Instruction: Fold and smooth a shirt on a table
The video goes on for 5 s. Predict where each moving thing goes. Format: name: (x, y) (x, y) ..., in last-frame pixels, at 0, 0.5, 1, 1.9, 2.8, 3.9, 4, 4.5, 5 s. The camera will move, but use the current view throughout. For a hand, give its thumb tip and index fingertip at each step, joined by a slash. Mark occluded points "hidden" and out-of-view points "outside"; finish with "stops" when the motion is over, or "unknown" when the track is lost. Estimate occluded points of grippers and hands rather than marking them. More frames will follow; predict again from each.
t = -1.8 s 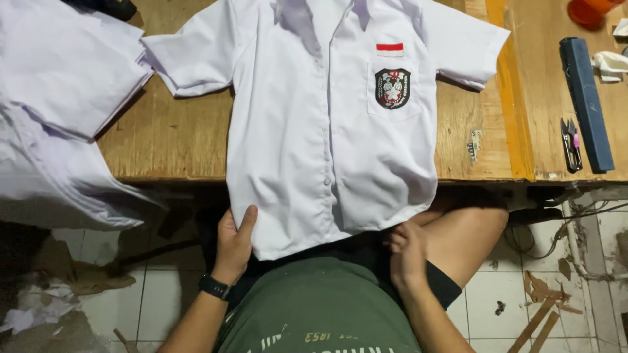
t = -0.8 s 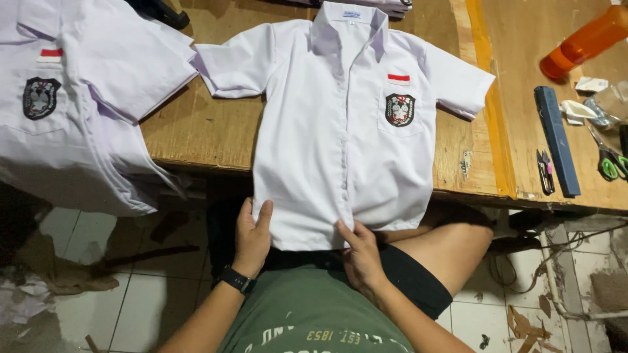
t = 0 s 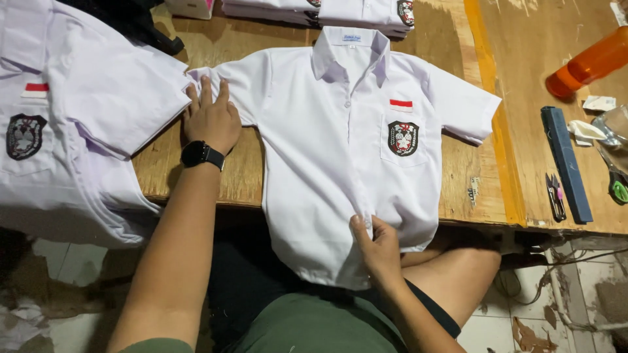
white short-sleeved school shirt with badge: (350, 152) (349, 149) (347, 153) (347, 153) (344, 157) (350, 150) (351, 152) (352, 154) (359, 161)
left hand: (230, 105)/(225, 83) (251, 158)/(257, 131) (291, 248)/(271, 239) (316, 287)/(306, 276) (349, 65)/(351, 34) (345, 121)/(346, 76) stops
right hand: (354, 218)/(353, 234) (337, 237)/(340, 248) (375, 247)/(384, 234) (368, 304)/(372, 286) (365, 91)/(366, 81) (355, 158)/(362, 161) (346, 167)/(352, 178) (346, 178)/(364, 174) (346, 267)/(351, 235)

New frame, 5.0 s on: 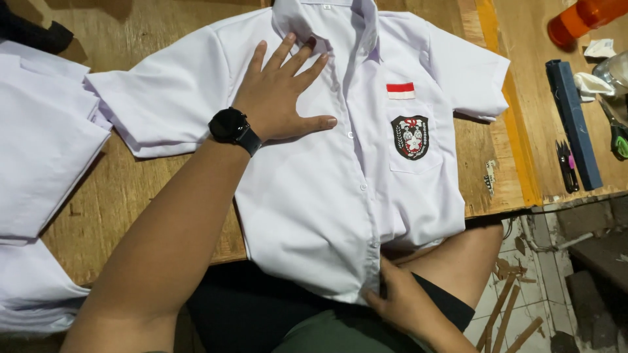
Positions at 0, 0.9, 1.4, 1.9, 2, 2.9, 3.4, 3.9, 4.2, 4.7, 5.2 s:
white short-sleeved school shirt with badge: (353, 157) (324, 159) (333, 157) (320, 152) (319, 148) (298, 153) (321, 146) (330, 155) (305, 158) (340, 160) (340, 160)
left hand: (335, 122)/(329, 55) (376, 67)/(355, 64) (367, 32)/(375, 40) (395, 71)/(372, 79) (388, 65)/(365, 78) (450, 89)/(458, 69) (442, 87)/(449, 76) (482, 173)/(479, 116) (446, 186)/(451, 131) (407, 249)/(414, 154) (412, 248)/(413, 155)
right hand: (365, 292)/(362, 251) (385, 254)/(377, 251) (427, 292)/(428, 283) (423, 245)/(423, 246) (418, 244)/(419, 248) (450, 254)/(434, 246) (467, 271)/(452, 258) (470, 269)/(439, 245) (428, 278)/(426, 263) (412, 223)/(418, 217) (517, 249)/(507, 260)

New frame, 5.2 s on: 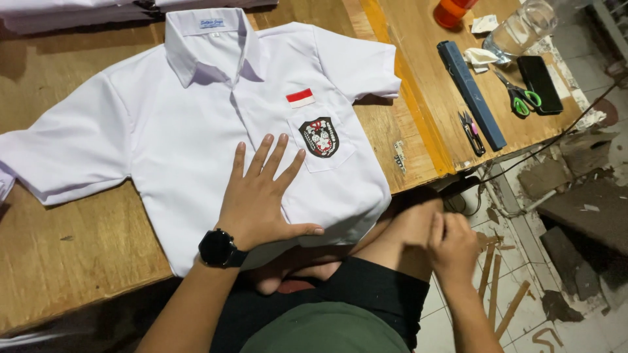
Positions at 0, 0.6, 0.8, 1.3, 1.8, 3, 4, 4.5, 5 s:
left hand: (323, 235)/(305, 149) (340, 176)/(335, 134) (340, 174)/(337, 130) (342, 168)/(340, 117) (340, 172)/(339, 116) (266, 23)/outside (331, 83)/(316, 28) stops
right hand: (439, 216)/(436, 229) (336, 124)/(336, 111) (318, 112)/(326, 106) (341, 101)/(337, 84) (377, 54)/(380, 60) (388, 34)/(390, 48) (324, 49)/(320, 42) (317, 47)/(320, 49) (335, 35)/(335, 42)

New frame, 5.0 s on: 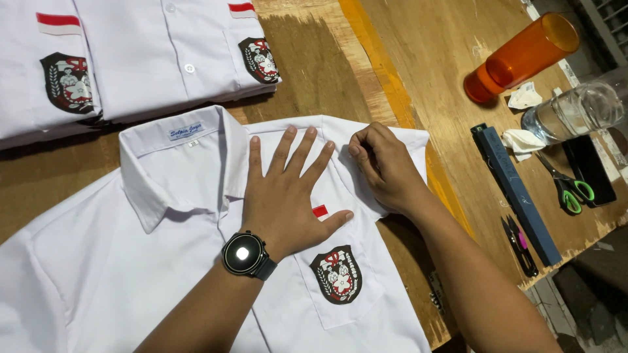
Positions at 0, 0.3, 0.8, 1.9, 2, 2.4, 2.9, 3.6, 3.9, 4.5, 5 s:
white short-sleeved school shirt with badge: (251, 304) (251, 304) (251, 304) (251, 304) (251, 304) (251, 304) (251, 304) (263, 297) (265, 297) (270, 294) (269, 293)
left hand: (352, 214)/(333, 143) (353, 215)/(334, 142) (344, 213)/(325, 130) (277, 234)/(241, 160) (185, 204)/(175, 149) (127, 288)/(118, 259) (160, 230)/(160, 205) (196, 184)/(195, 184) (193, 184)/(194, 186) (185, 180)/(192, 183) (191, 177)/(197, 179)
right hand: (355, 146)/(355, 153) (442, 128)/(432, 149) (425, 245)/(433, 213) (474, 196)/(472, 188) (492, 237)/(511, 206) unknown

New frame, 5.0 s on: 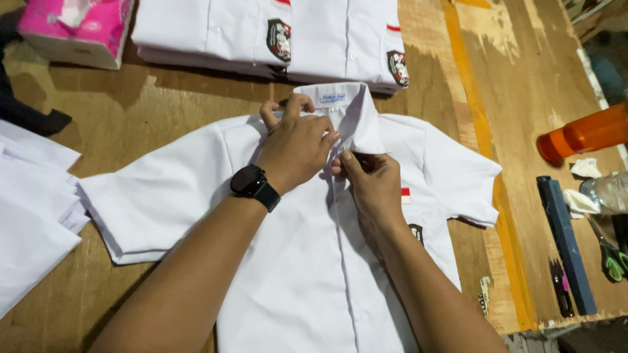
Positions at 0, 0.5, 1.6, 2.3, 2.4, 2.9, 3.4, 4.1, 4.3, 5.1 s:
white short-sleeved school shirt with badge: (342, 250) (341, 251) (342, 254) (344, 250) (346, 253) (350, 252) (355, 260) (357, 258) (357, 259) (346, 259)
left hand: (336, 132)/(329, 137) (341, 137)/(335, 145) (337, 134)/(336, 148) (339, 150)/(370, 137) (340, 145)/(350, 143) (347, 146)/(355, 139) (355, 145)/(344, 139) (358, 153)/(350, 144) (364, 156)/(351, 143) (345, 149)/(337, 140)
right hand: (337, 150)/(337, 153) (344, 149)/(341, 149) (334, 149)/(343, 152) (346, 151)/(348, 151) (348, 149)/(352, 146) (360, 146)/(359, 144) (359, 149)/(356, 147) (355, 150)/(355, 145) (351, 155)/(353, 144) (357, 149)/(353, 137)

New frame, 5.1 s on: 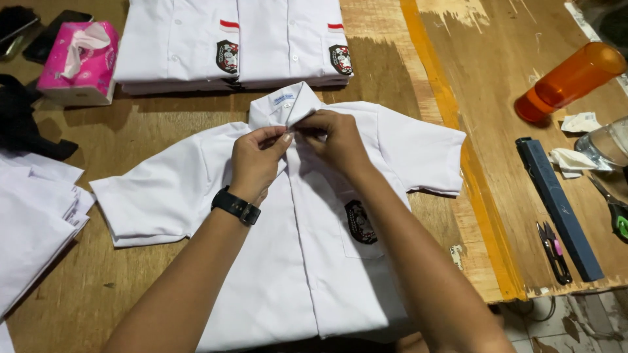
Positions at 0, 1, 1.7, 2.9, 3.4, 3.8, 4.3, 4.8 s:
left hand: (292, 138)/(287, 131) (287, 135)/(286, 132) (287, 142)/(285, 140) (283, 141)/(283, 139) (282, 141)/(285, 142) (280, 144)/(280, 130) (280, 144)/(286, 131) (287, 134)/(283, 131)
right hand: (302, 135)/(292, 125) (293, 138)/(300, 136) (290, 143)/(295, 141) (290, 142)/(294, 138) (288, 142)/(291, 136) (291, 142)/(291, 136) (290, 144)/(289, 138) (294, 138)/(294, 132)

